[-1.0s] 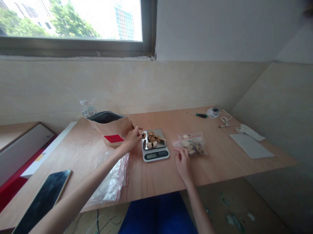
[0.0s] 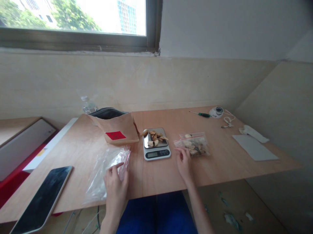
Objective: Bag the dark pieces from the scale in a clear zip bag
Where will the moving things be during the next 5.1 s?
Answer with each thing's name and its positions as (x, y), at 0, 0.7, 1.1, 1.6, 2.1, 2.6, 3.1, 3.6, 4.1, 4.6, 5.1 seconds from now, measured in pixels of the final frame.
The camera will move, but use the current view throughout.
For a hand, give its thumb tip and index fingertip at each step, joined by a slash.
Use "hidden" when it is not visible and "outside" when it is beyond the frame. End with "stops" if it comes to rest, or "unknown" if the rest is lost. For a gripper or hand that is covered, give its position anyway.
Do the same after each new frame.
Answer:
clear zip bag with red seal: (112, 168) (136, 165) (133, 164) (130, 163) (134, 162) (137, 164) (134, 166) stops
handful of dark and tan dried slices: (153, 142) (153, 142) (153, 142) (153, 142) (156, 141) (145, 155) (138, 162) (140, 160) stops
handful of dark and tan dried slices: (157, 136) (157, 136) (157, 136) (157, 136) (157, 136) (157, 136) (152, 136) (155, 135) (145, 146) (140, 145) (136, 153)
left hand: (126, 169)/(124, 165) (138, 174)/(138, 166) (124, 167)/(123, 159) (126, 159)/(125, 164) (133, 156)/(132, 161) (133, 156)/(133, 162) (128, 158)/(129, 164) (131, 155)/(132, 161) stops
right hand: (179, 153)/(174, 150) (141, 168)/(139, 164) (156, 162)/(152, 160) (152, 144)/(153, 139) (154, 143)/(156, 139) (142, 157)/(140, 151) (149, 139)/(150, 130) (152, 134)/(150, 132) (142, 150)/(141, 146) (141, 145)/(138, 141) (146, 132)/(143, 128)

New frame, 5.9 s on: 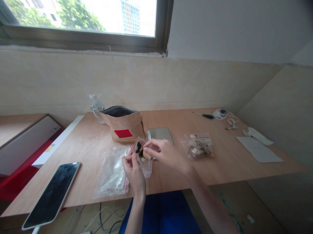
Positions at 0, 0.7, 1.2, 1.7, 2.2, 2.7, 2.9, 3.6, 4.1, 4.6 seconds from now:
clear zip bag with red seal: (143, 159) (147, 158) (151, 163) (161, 167) (161, 171) (162, 172) (162, 169) (159, 168) (160, 170) (161, 171)
left hand: (135, 153)/(135, 160) (137, 154)/(137, 161) (145, 157)/(146, 164) (144, 157)/(150, 152) (147, 160)/(149, 160) (145, 161)/(149, 162) (147, 161)/(151, 159) (138, 159)/(142, 159) (142, 160)/(143, 160) (144, 161)/(145, 162)
right hand: (146, 147)/(145, 147) (150, 172)/(148, 150) (161, 166)/(153, 151) (176, 163)/(174, 149) (175, 163)/(172, 154) (180, 160)/(176, 164) (177, 163)/(176, 153) (174, 165)/(175, 155) (181, 159)/(175, 160) (180, 159)/(178, 160)

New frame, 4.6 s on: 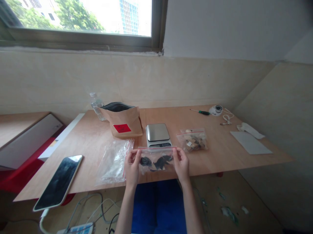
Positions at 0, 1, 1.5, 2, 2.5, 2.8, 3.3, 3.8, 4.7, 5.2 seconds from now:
left hand: (141, 151)/(141, 153) (142, 153)/(143, 153) (144, 153)/(143, 153) (145, 154)/(147, 154) (146, 154)/(146, 153) (146, 154)/(147, 153) (148, 155)/(148, 155) (151, 156)/(152, 155) (151, 157)/(152, 157) (153, 157)/(155, 156)
right hand: (174, 150)/(172, 151) (169, 152)/(167, 150) (171, 151)/(169, 151) (168, 153)/(166, 151) (168, 152)/(167, 151) (164, 153)/(163, 151) (163, 152)/(163, 152) (162, 154)/(161, 151) (159, 155)/(157, 154) (157, 154)/(156, 156)

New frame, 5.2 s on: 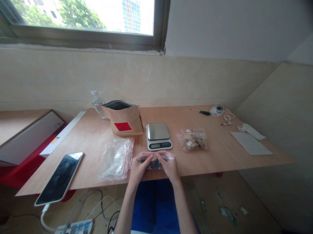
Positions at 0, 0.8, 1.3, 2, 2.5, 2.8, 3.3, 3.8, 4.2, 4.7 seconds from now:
clear zip bag with red seal: (155, 161) (154, 161) (154, 161) (154, 161) (154, 160) (155, 160) (156, 161) (157, 160) (154, 160) (163, 160)
left hand: (153, 156)/(155, 155) (151, 155)/(153, 155) (151, 155)/(153, 155) (153, 156)/(154, 156) (151, 155)/(152, 155) (151, 154)/(152, 154) (152, 154)/(152, 153) (155, 155)/(156, 155) (151, 154)/(153, 155) (138, 144)/(152, 151)
right hand: (157, 153)/(156, 155) (158, 154)/(156, 155) (157, 154)/(156, 155) (157, 155)/(156, 156) (159, 153)/(158, 154) (159, 154)/(158, 154) (161, 153)/(159, 154) (160, 154)/(160, 155) (157, 153)/(156, 153) (186, 145)/(177, 149)

